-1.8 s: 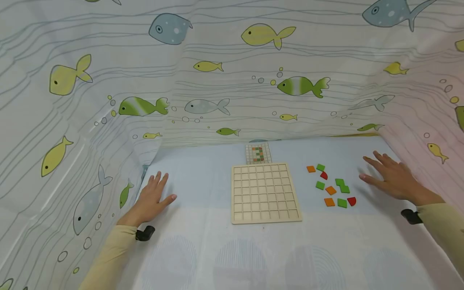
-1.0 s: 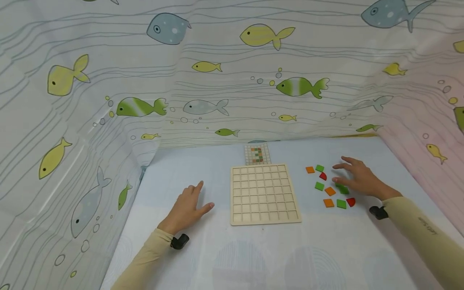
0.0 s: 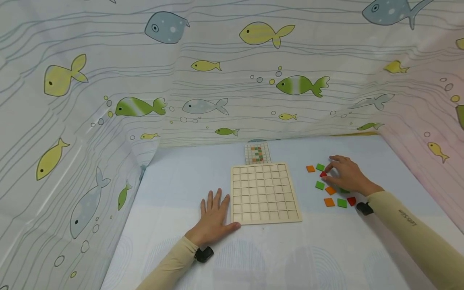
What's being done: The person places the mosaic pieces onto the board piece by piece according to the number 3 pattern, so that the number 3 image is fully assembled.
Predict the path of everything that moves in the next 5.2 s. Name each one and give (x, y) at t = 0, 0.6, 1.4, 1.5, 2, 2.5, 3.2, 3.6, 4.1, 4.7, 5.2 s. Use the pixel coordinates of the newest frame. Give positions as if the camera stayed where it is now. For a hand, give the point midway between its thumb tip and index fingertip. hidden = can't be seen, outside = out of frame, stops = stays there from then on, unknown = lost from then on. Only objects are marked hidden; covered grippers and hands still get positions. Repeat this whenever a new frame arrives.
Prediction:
red quarter-circle mosaic tile: (323, 175) (323, 175) (322, 174) (322, 174) (322, 172) (320, 169) (306, 165) (296, 166) (285, 167) (277, 171) (275, 172)
right hand: (321, 177) (320, 178) (319, 178) (320, 178) (322, 175) (316, 172) (303, 167) (293, 168) (281, 170) (273, 174) (271, 175)

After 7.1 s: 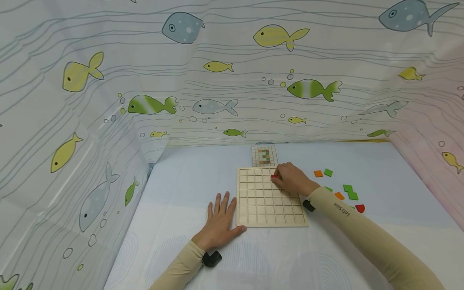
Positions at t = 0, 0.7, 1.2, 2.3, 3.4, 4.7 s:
right hand: (271, 179) (271, 180) (271, 179) (278, 172) (329, 173) (329, 176)

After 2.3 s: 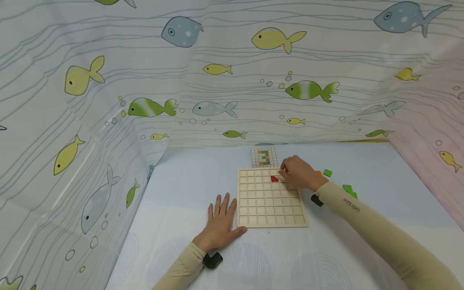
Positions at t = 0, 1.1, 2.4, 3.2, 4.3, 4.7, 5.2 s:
green square mosaic tile: (328, 173) (328, 173) (328, 173) (327, 173) (323, 168) (310, 165) (295, 166)
right hand: (278, 172) (328, 173) (328, 176) (329, 176) (324, 171) (313, 168) (296, 168)

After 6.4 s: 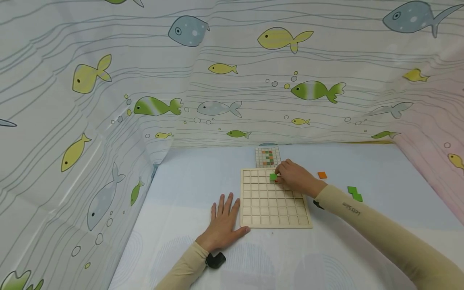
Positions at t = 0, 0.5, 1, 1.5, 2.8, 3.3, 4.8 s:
right hand: (274, 178) (272, 179) (271, 180) (271, 180) (304, 175) (335, 183) (342, 202)

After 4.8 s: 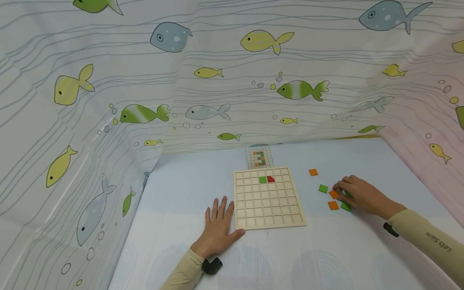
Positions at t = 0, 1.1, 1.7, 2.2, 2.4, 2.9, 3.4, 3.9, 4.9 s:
orange square mosaic tile: (334, 194) (333, 193) (329, 186) (314, 180) (306, 179) (284, 179) (269, 177) (259, 180) (254, 181)
right hand: (334, 197) (332, 196) (327, 189) (313, 182) (305, 182) (282, 181) (267, 179) (256, 180) (251, 183)

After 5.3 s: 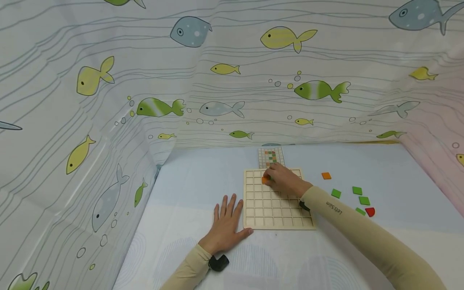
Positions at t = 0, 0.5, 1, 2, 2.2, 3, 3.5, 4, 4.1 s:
right hand: (261, 182) (261, 182) (261, 182) (284, 177) (300, 174) (345, 186) (356, 191) (358, 194) (358, 194)

